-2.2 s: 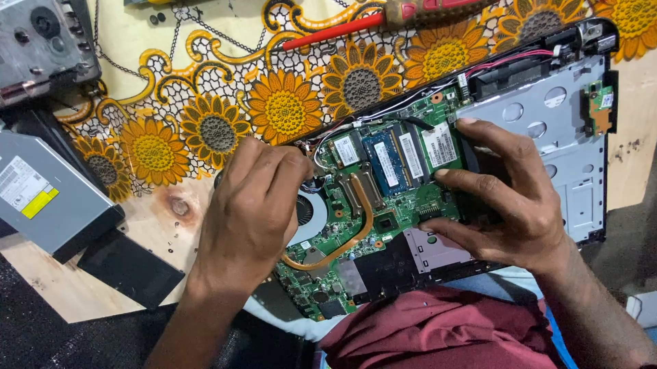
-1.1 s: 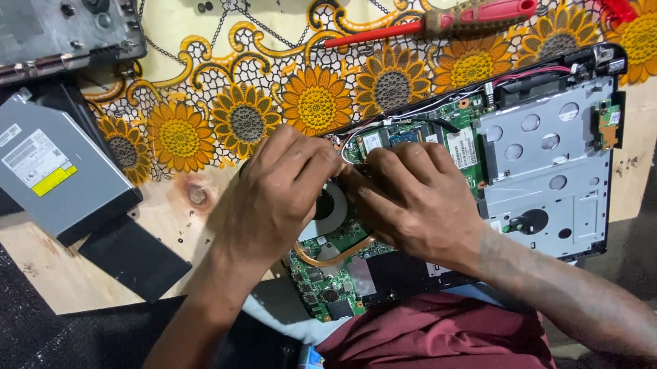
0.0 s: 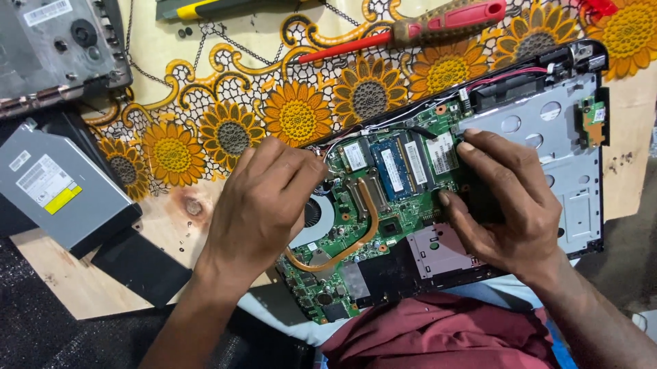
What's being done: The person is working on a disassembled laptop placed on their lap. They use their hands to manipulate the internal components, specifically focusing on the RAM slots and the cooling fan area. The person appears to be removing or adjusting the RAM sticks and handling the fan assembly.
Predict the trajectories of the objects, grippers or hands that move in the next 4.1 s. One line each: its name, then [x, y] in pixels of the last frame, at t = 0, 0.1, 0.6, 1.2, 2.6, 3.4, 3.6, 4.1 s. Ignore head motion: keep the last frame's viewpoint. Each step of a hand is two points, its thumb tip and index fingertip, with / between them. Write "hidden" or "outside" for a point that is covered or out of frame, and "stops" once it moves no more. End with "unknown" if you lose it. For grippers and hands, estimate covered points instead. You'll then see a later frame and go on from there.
left hand: [283, 174]/[317, 171] [292, 172]/[316, 171] [299, 175]/[318, 169] [349, 165]/[334, 183] [313, 184]/[309, 167] [325, 189]/[317, 170] [324, 184]/[321, 167] [327, 181]/[323, 169]

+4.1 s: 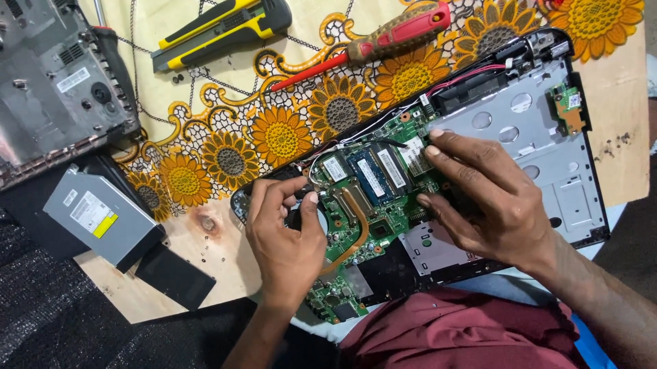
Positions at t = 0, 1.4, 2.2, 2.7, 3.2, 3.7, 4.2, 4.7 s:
left hand: [308, 193]/[306, 181] [312, 197]/[305, 179] [303, 193]/[300, 183] [295, 190]/[289, 184] [281, 201]/[272, 185] [288, 194]/[279, 176] [279, 205]/[261, 191] [272, 206]/[255, 191]
right hand: [420, 197]/[428, 152] [420, 199]/[430, 153] [419, 201]/[429, 158] [421, 203]/[428, 161] [419, 205]/[425, 163] [419, 205]/[425, 162] [417, 208]/[423, 167] [416, 210]/[420, 171]

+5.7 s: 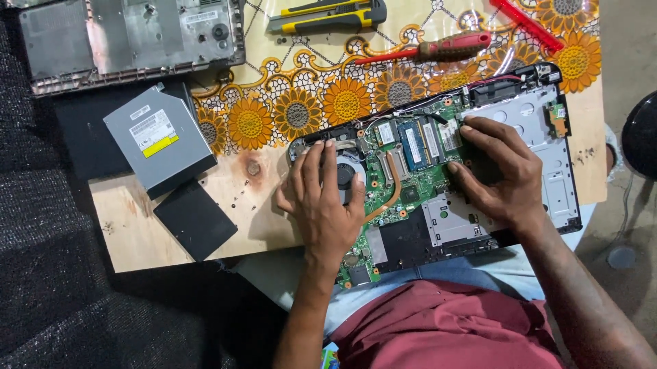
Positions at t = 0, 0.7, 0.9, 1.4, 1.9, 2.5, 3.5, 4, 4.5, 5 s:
left hand: [359, 175]/[332, 144] [356, 174]/[343, 146] [361, 170]/[358, 158] [364, 158]/[364, 153] [367, 155]/[370, 153] [365, 157]/[370, 157] [348, 138]/[354, 132] [366, 141]/[377, 129] [367, 136]/[373, 137] [357, 133]/[372, 137]

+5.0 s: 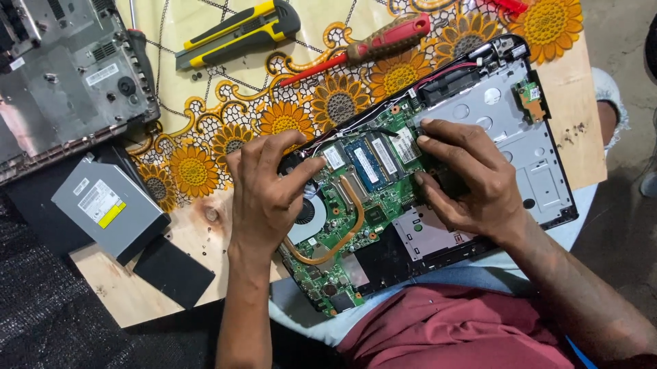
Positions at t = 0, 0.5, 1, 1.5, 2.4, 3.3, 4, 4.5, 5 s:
left hand: [302, 165]/[317, 168] [318, 161]/[331, 156] [332, 134]/[339, 129] [341, 134]/[340, 135] [335, 134]/[339, 129] [332, 132]/[336, 129] [338, 131]/[341, 133] stops
right hand: [413, 182]/[413, 140] [413, 179]/[413, 140] [414, 175]/[414, 139] [416, 176]/[414, 140] [353, 139]/[352, 126] [362, 125]/[367, 131] [361, 142]/[361, 144] stops

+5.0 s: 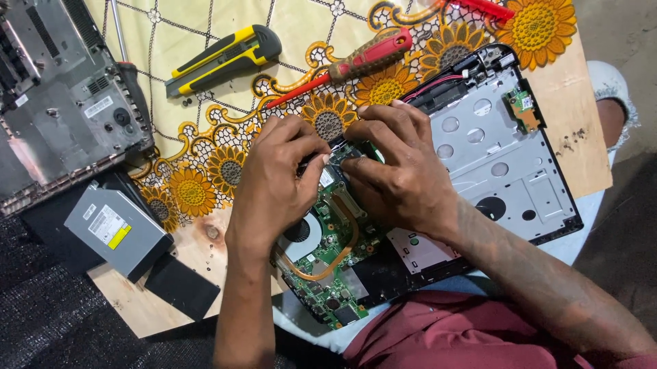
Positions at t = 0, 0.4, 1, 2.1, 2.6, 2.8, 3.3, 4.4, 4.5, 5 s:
thin black and white antenna wires: [334, 149] [335, 148] [338, 149] [336, 155] [338, 164] stops
left hand: [325, 151]/[325, 153] [326, 165]/[328, 154] [332, 176]/[330, 155] [329, 176]/[328, 151] [243, 236]/[226, 213] [273, 279]/[249, 266] [327, 287]/[275, 273] stops
right hand: [348, 166]/[345, 164] [349, 166]/[344, 163] [350, 166]/[346, 165] [342, 168]/[345, 166] [347, 175]/[349, 160] [388, 190]/[392, 166] [416, 231]/[422, 183] [418, 224]/[424, 185] stops

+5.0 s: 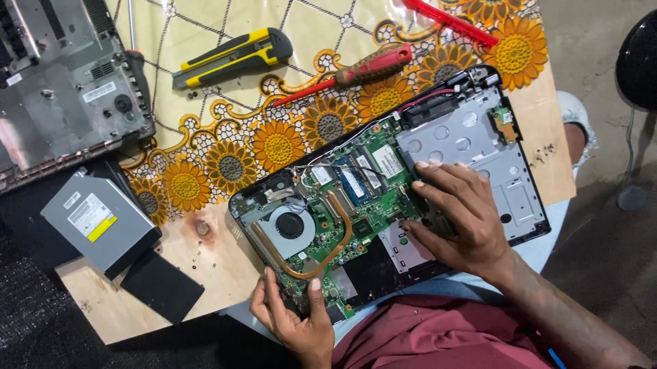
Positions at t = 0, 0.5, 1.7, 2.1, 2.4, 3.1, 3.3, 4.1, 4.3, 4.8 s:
thin black and white antenna wires: [331, 165] [331, 165] [337, 144] [362, 127] [361, 125] [366, 126] [365, 126] [370, 124] stops
left hand: [314, 282]/[268, 270] [304, 271]/[277, 261] [344, 145]/[342, 133] [365, 128]/[373, 117] [361, 125]/[371, 114] [357, 127]/[377, 114] [354, 126]/[378, 113] [371, 119]/[378, 115] [368, 117]/[377, 115] [375, 118]/[380, 113]

